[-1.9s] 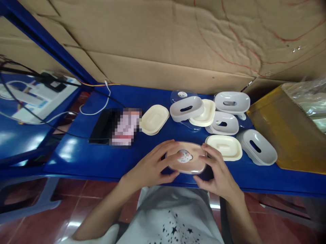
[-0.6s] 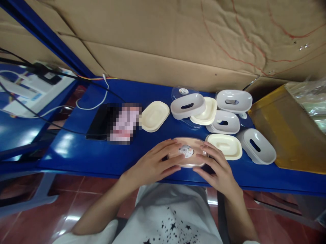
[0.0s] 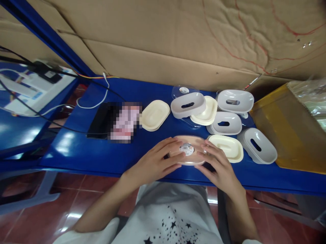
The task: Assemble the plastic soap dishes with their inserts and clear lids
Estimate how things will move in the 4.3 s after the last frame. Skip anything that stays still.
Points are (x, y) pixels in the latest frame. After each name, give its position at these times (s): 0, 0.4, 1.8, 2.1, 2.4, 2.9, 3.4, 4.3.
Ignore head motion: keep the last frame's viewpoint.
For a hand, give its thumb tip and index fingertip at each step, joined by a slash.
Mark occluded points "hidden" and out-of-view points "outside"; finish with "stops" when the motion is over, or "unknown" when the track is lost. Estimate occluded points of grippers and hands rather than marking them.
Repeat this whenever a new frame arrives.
peach soap dish with clear lid: (187, 150) (182, 145) (149, 88) stops
cream soap dish base: (155, 115) (155, 115) (155, 115) (155, 115) (161, 112) (160, 112) (161, 111) (189, 149)
left hand: (179, 164)/(185, 155) (173, 157)/(179, 149) (148, 100)/(150, 79) (149, 95)/(154, 79) (172, 120)/(174, 105) (171, 122)/(171, 106) (172, 121)/(171, 104) (187, 161)/(203, 142)
right hand: (198, 165)/(196, 153) (199, 162)/(198, 147) (199, 160)/(201, 144) (199, 160)/(200, 144) (199, 159)/(198, 144) (200, 158)/(197, 146) (199, 158)/(196, 148) (201, 159)/(198, 149)

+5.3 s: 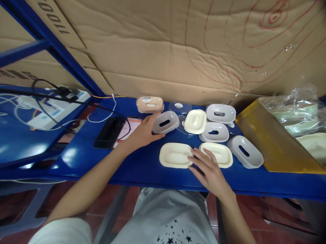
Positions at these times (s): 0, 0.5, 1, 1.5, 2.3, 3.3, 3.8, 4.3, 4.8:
gray slotted soap dish insert: (165, 123) (177, 154) (177, 154) (176, 154) (176, 155) (177, 157) (175, 148) (165, 126) (158, 118)
clear lid with sticker: (184, 126) (184, 126) (184, 126) (181, 125) (171, 135) (176, 154) (174, 146) (165, 123) (159, 115)
left hand: (165, 133)/(161, 111) (169, 170)/(175, 144) (168, 167)/(176, 146) (174, 133)/(181, 115) (165, 145)/(164, 128) (167, 168)/(169, 145) (165, 157)/(168, 137) (165, 134)/(170, 126) (176, 136)/(183, 129)
right hand: (192, 167)/(186, 158) (192, 168)/(192, 152) (190, 167)/(187, 157) (191, 167)/(188, 156) (193, 167)/(192, 152) (193, 168)/(188, 160) (193, 168)/(190, 154) stops

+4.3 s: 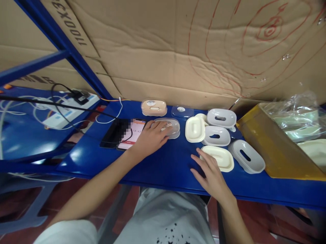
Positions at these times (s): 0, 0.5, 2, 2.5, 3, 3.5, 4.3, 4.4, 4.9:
gray slotted soap dish insert: (167, 129) (161, 121) stops
clear lid with sticker: (167, 126) (162, 118) stops
cream soap dish base: (195, 129) (195, 129) (177, 154) (174, 143) (176, 147) (176, 153) hidden hidden hidden
gray slotted soap dish insert: (216, 136) (216, 136) (216, 136) (214, 135) (200, 141) (183, 147) stops
left hand: (167, 136)/(172, 129) (178, 139)/(185, 132) (168, 169)/(179, 143) (171, 155)/(177, 136) (171, 158)/(180, 137) (173, 158)/(180, 136) (172, 159)/(179, 139) stops
right hand: (194, 169)/(191, 156) (194, 168)/(191, 156) (224, 165)/(223, 157) (218, 145)/(214, 131) (202, 153)/(202, 139) (188, 161)/(183, 149) (233, 129)/(233, 128) (230, 132)/(231, 129) (226, 135)/(228, 132)

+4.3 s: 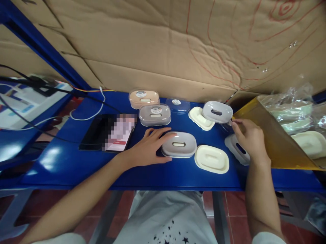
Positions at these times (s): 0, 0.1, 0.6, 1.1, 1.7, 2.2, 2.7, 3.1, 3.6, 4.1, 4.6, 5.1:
clear lid with sticker: (228, 125) (228, 126) (226, 127) (228, 125) (228, 125) (226, 126) (228, 123) (240, 117) (178, 144) stops
left hand: (169, 157)/(176, 136) (171, 157)/(177, 136) (169, 157)/(176, 137) (170, 157)/(176, 140) (169, 155)/(176, 137) (169, 154)/(175, 137) (168, 153)/(175, 137) (169, 154)/(176, 137) (171, 158)/(176, 128) (170, 157)/(177, 134) stops
right hand: (232, 124)/(231, 122) (227, 127)/(228, 123) (223, 130)/(225, 126) (190, 160)/(186, 157) (208, 142)/(206, 139) (219, 130)/(227, 123) (220, 126)/(227, 118) (251, 117)/(250, 115) (187, 161)/(188, 143) (186, 159)/(182, 143) stops

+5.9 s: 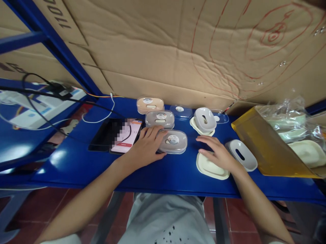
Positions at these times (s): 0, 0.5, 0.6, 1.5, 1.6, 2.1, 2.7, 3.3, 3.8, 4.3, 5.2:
gray slotted soap dish insert: (171, 142) (155, 141) stops
clear lid with sticker: (172, 140) (155, 138) stops
cream soap dish base: (213, 165) (201, 166) (201, 164) (199, 164) (198, 164) (198, 162) (196, 157) (194, 165) hidden hidden hidden
gray slotted soap dish insert: (205, 120) (205, 120) (205, 120) (205, 120) (205, 120) (203, 121) (205, 134) (195, 156) (191, 152) (193, 152) (193, 155)
clear lid with sticker: (219, 118) (219, 118) (219, 118) (223, 126) (221, 126) (222, 128) (222, 128) (222, 128) (222, 128) (222, 128) (216, 143)
left hand: (163, 150)/(168, 134) (185, 175)/(195, 156) (190, 177)/(198, 160) (188, 174)/(189, 160) (188, 174)/(189, 160) (186, 169)/(190, 158) (182, 164)/(189, 152) (183, 168)/(192, 145) (184, 164)/(191, 147) (184, 165)/(192, 147) (184, 166)/(192, 148)
right hand: (201, 151)/(196, 141) (199, 168)/(194, 156) (204, 147)/(198, 141) (229, 129)/(226, 126) (224, 132)/(221, 131) (198, 133)/(200, 127) (203, 144)/(204, 132) (202, 173)/(191, 155) (199, 165)/(188, 153) (200, 158)/(193, 145) (221, 128)/(218, 128)

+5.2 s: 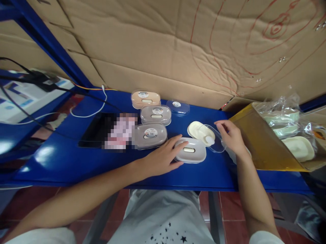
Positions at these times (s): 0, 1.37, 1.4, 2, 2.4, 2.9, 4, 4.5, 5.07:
gray slotted soap dish insert: (190, 150) (190, 150) (190, 150) (188, 149) (188, 148) (182, 139) (179, 129) stops
clear lid with sticker: (212, 139) (196, 137) (195, 138) (189, 146) (189, 145) (182, 136) (179, 127) stops
cream soap dish base: (200, 133) (200, 133) (200, 133) (200, 133) (200, 133) (200, 133) (203, 144) (201, 150) (195, 155)
clear lid with sticker: (178, 106) (178, 106) (178, 106) (178, 106) (178, 106) (178, 106) (178, 106) (178, 106) (203, 118)
left hand: (181, 162)/(188, 143) (181, 162)/(185, 133) (182, 162)/(184, 132) (181, 160)/(187, 134) (180, 158)/(187, 136) (185, 160)/(191, 146) (183, 163)/(191, 157) (186, 169)/(192, 158) (184, 165)/(182, 160)
right hand: (218, 124)/(215, 124) (196, 148)/(194, 130) (195, 150)/(193, 131) (188, 161)/(183, 143) (188, 160)/(184, 140) (202, 135)/(197, 125) (198, 149)/(193, 141) (192, 118)/(184, 110) (203, 130)/(204, 121)

